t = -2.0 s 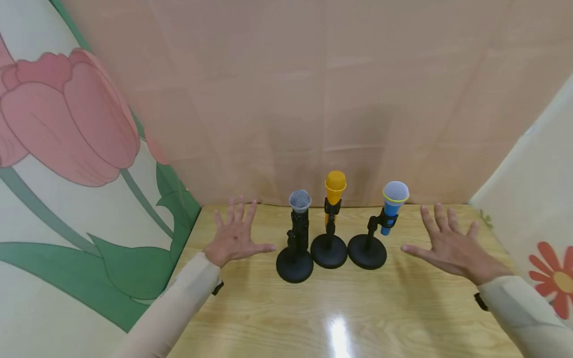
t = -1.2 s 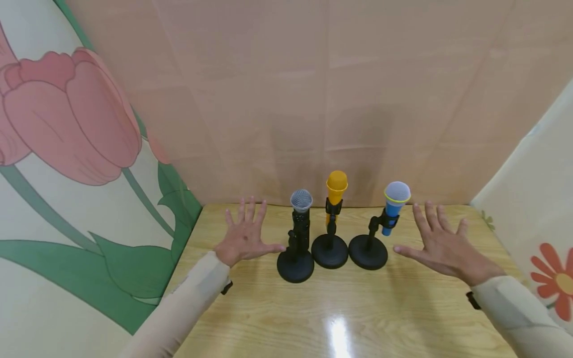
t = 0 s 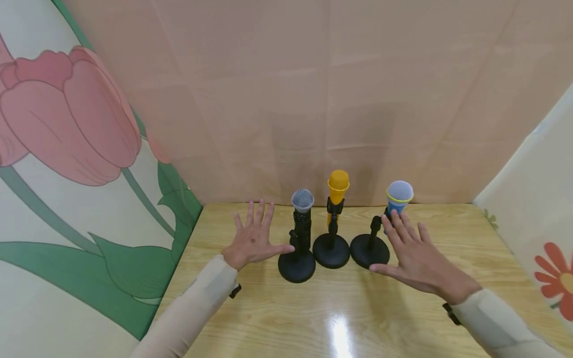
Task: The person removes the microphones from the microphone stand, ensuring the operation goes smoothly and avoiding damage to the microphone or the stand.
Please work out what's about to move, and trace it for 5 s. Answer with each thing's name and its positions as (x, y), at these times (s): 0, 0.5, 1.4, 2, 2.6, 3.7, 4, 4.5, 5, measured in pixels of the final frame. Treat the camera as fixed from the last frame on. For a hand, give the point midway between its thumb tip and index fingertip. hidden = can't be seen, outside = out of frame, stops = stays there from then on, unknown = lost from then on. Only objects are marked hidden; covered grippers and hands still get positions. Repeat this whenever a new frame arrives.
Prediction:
left hand: (293, 224) (297, 222) (305, 223) (308, 223) (312, 224) (309, 226) (309, 226) (307, 224) (304, 221)
right hand: (389, 240) (375, 237) (355, 229) (344, 227) (338, 223) (332, 215) (329, 215) (325, 213) (320, 210)

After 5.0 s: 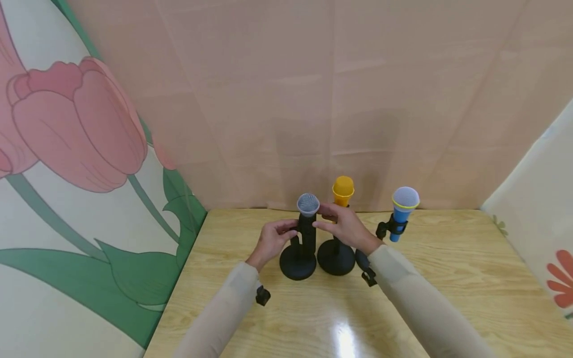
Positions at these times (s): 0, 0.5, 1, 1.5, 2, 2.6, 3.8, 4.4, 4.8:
right hand: (324, 215) (319, 212) (316, 213) (316, 213) (316, 211) (317, 208) (317, 204) stops

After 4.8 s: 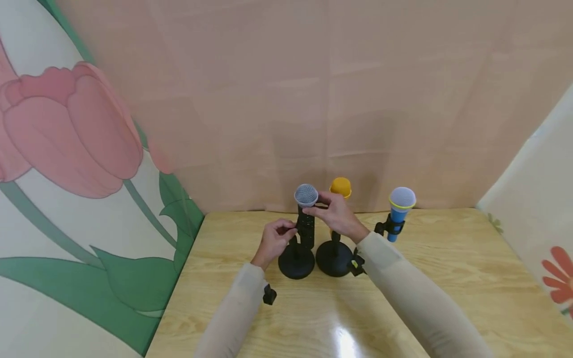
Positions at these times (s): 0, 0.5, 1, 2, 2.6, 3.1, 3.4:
right hand: (315, 204) (313, 202) (314, 202) (312, 199) (312, 196) stops

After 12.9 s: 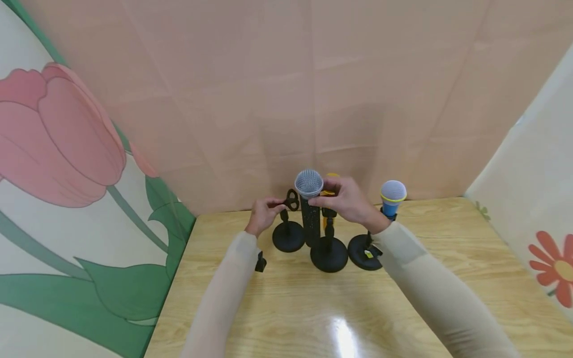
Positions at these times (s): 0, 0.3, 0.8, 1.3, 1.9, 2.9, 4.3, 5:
black microphone with silver mesh head: (311, 209) (310, 217) (312, 225) (311, 233) (310, 246) (306, 269) (299, 273) (297, 273)
black round-base microphone stand: (286, 224) (285, 220) (283, 215) stops
left hand: (296, 204) (294, 200) (292, 195) stops
right hand: (319, 195) (318, 203) (320, 212) (319, 219) (315, 229) (310, 241) (304, 243) (304, 244)

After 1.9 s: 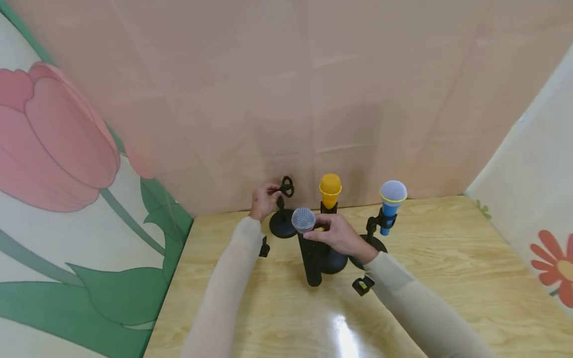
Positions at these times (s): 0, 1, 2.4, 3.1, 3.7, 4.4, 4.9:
black microphone with silver mesh head: (309, 249) (305, 271) (298, 275) (296, 275) stops
right hand: (313, 231) (309, 242) (303, 244) stops

